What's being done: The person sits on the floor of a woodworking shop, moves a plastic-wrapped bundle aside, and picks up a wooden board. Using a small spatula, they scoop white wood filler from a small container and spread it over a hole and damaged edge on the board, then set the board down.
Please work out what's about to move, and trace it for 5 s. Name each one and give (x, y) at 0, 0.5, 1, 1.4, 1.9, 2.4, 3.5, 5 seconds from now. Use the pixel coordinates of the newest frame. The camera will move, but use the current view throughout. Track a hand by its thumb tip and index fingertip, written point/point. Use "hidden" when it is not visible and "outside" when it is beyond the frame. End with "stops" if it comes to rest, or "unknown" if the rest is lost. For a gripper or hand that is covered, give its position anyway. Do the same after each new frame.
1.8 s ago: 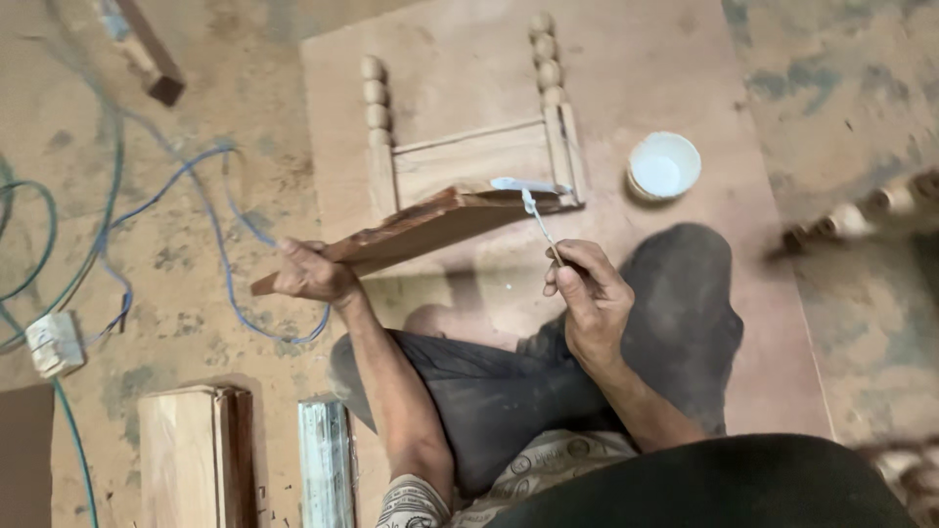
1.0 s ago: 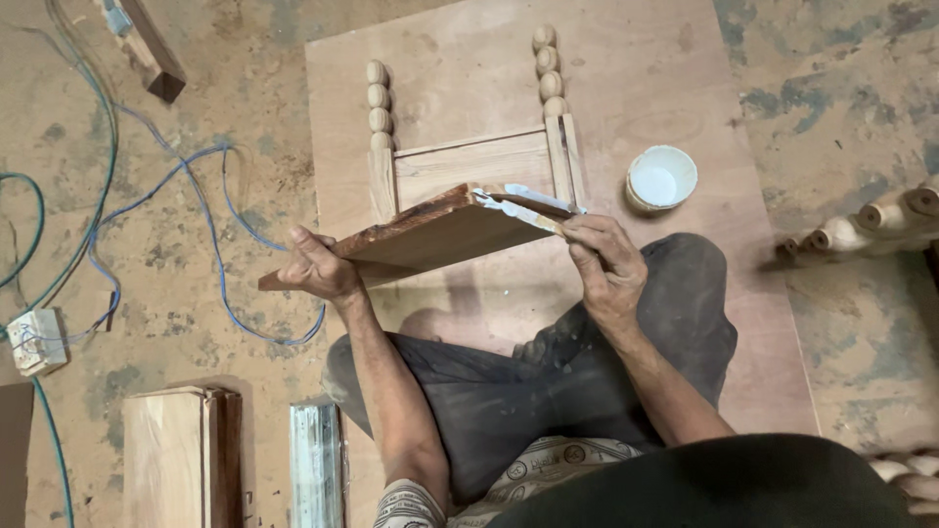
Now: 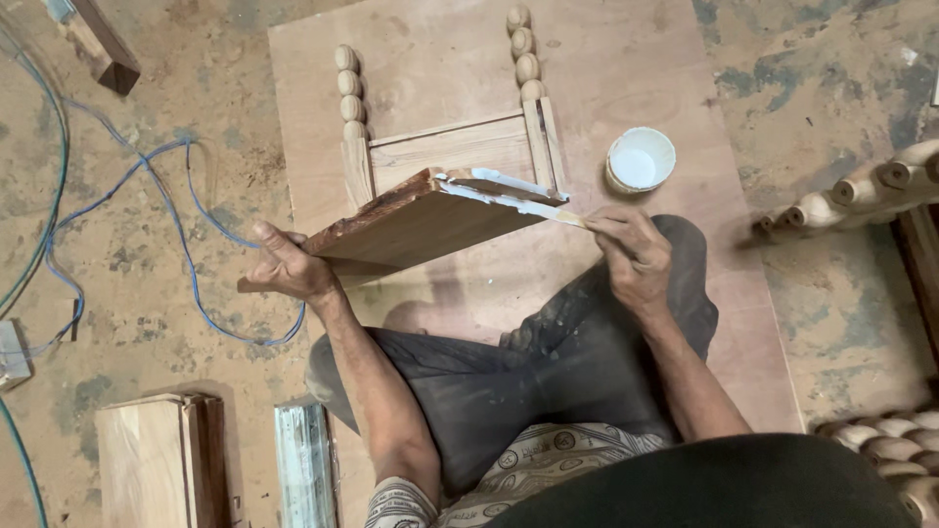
wooden boards held together: (403, 230) (401, 228) (405, 228) (403, 229) (399, 230) (404, 222) (401, 234) (384, 241)
small flat spatula: (560, 216) (564, 221) (572, 219) (598, 221) (589, 226) (501, 208) (660, 155) (627, 176)
left hand: (256, 225)/(304, 239) (248, 226)/(302, 240) (251, 226)/(303, 240) (242, 232)/(298, 243) (240, 233)/(297, 245) (253, 227)/(306, 239) (252, 233)/(297, 245) (300, 202)/(327, 234)
right hand: (599, 232)/(591, 219) (594, 241)/(590, 231) (599, 237)/(597, 227) (635, 240)/(632, 228) (623, 243)/(618, 230) (552, 232)/(539, 215) (697, 165)/(677, 153) (660, 189)/(650, 179)

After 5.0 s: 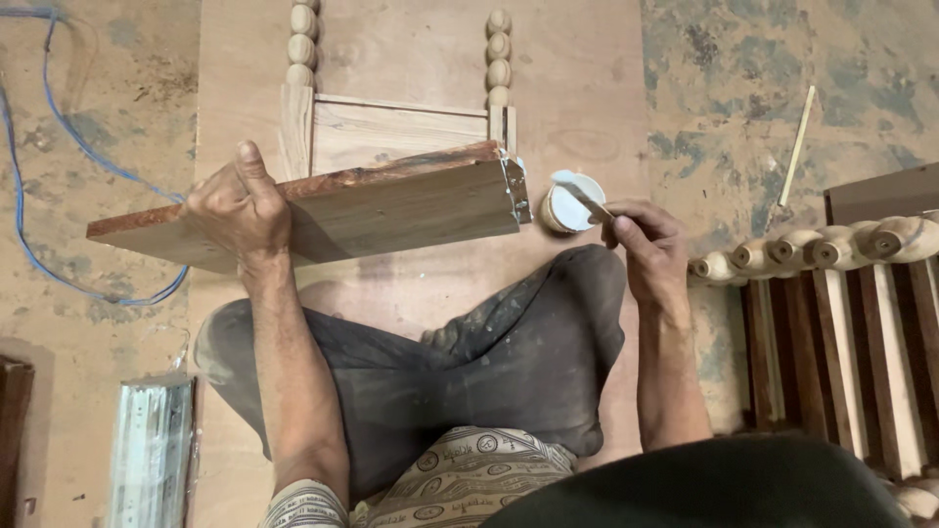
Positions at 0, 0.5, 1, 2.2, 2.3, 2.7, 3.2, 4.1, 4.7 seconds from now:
small flat spatula: (590, 202) (563, 182) (571, 231) (573, 232) (574, 234) (566, 199) (562, 210) (547, 236) (528, 246)
left hand: (239, 139)/(259, 185) (244, 139)/(265, 182) (222, 146)/(260, 178) (200, 147)/(249, 176) (202, 147)/(250, 173) (189, 147)/(242, 174) (190, 152)/(237, 176) (115, 175)/(197, 202) (120, 169)/(205, 200)
right hand: (616, 222)/(609, 210) (611, 198)/(609, 194) (621, 243)/(605, 231) (633, 242)/(605, 231) (631, 244)/(603, 234) (633, 198)/(600, 189) (623, 219)/(600, 208) (556, 278)/(563, 259) (554, 267)/(555, 251)

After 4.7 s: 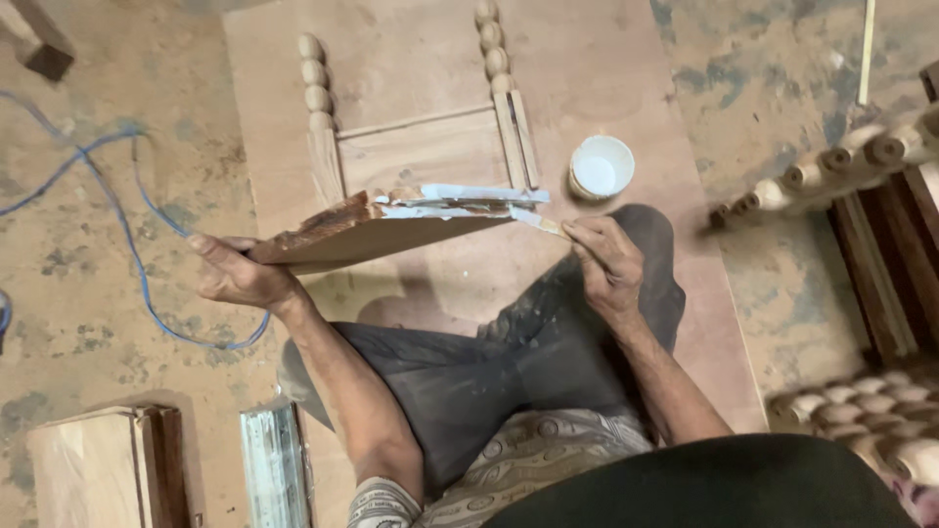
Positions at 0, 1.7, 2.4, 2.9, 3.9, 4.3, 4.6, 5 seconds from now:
wooden boards held together: (367, 238) hidden (248, 350) (250, 359) stops
small flat spatula: (543, 223) (645, 203) (531, 253) (522, 222) (594, 312) (569, 271) (539, 230) (546, 256)
right hand: (574, 237)/(569, 221) (666, 204)/(663, 214) (579, 270)/(570, 256) (586, 229)/(570, 218) (657, 297)/(638, 297) (635, 268)/(618, 269) (603, 244)/(589, 229) (614, 263)/(599, 252)

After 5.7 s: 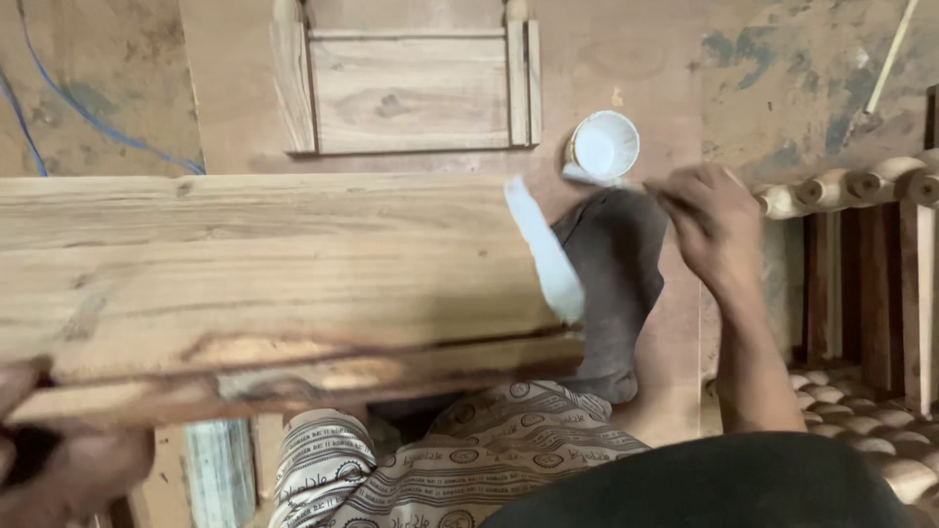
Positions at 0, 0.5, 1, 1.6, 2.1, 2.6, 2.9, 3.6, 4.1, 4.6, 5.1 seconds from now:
wooden boards held together: (220, 286) (159, 188) (138, 241) outside outside outside outside outside (672, 52) outside outside
small flat spatula: (606, 180) (584, 161) (589, 166) (606, 169) stops
left hand: (93, 411)/(86, 398) outside outside outside/(137, 32) unknown
right hand: (667, 206)/(658, 196) (616, 168)/(621, 159) (601, 167)/(616, 143) outside unknown

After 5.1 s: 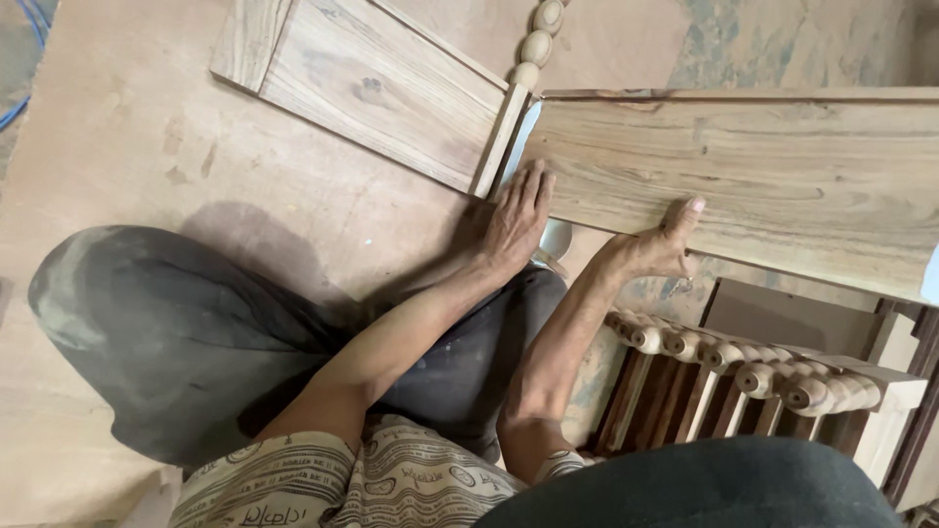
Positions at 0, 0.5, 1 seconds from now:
wooden boards held together: (734, 183) (721, 162) (713, 154)
left hand: (535, 207)/(543, 171) (520, 202)/(527, 165) (509, 208)/(509, 167)
right hand: (702, 197)/(715, 208) (653, 182)/(664, 189) (611, 177)/(622, 179)

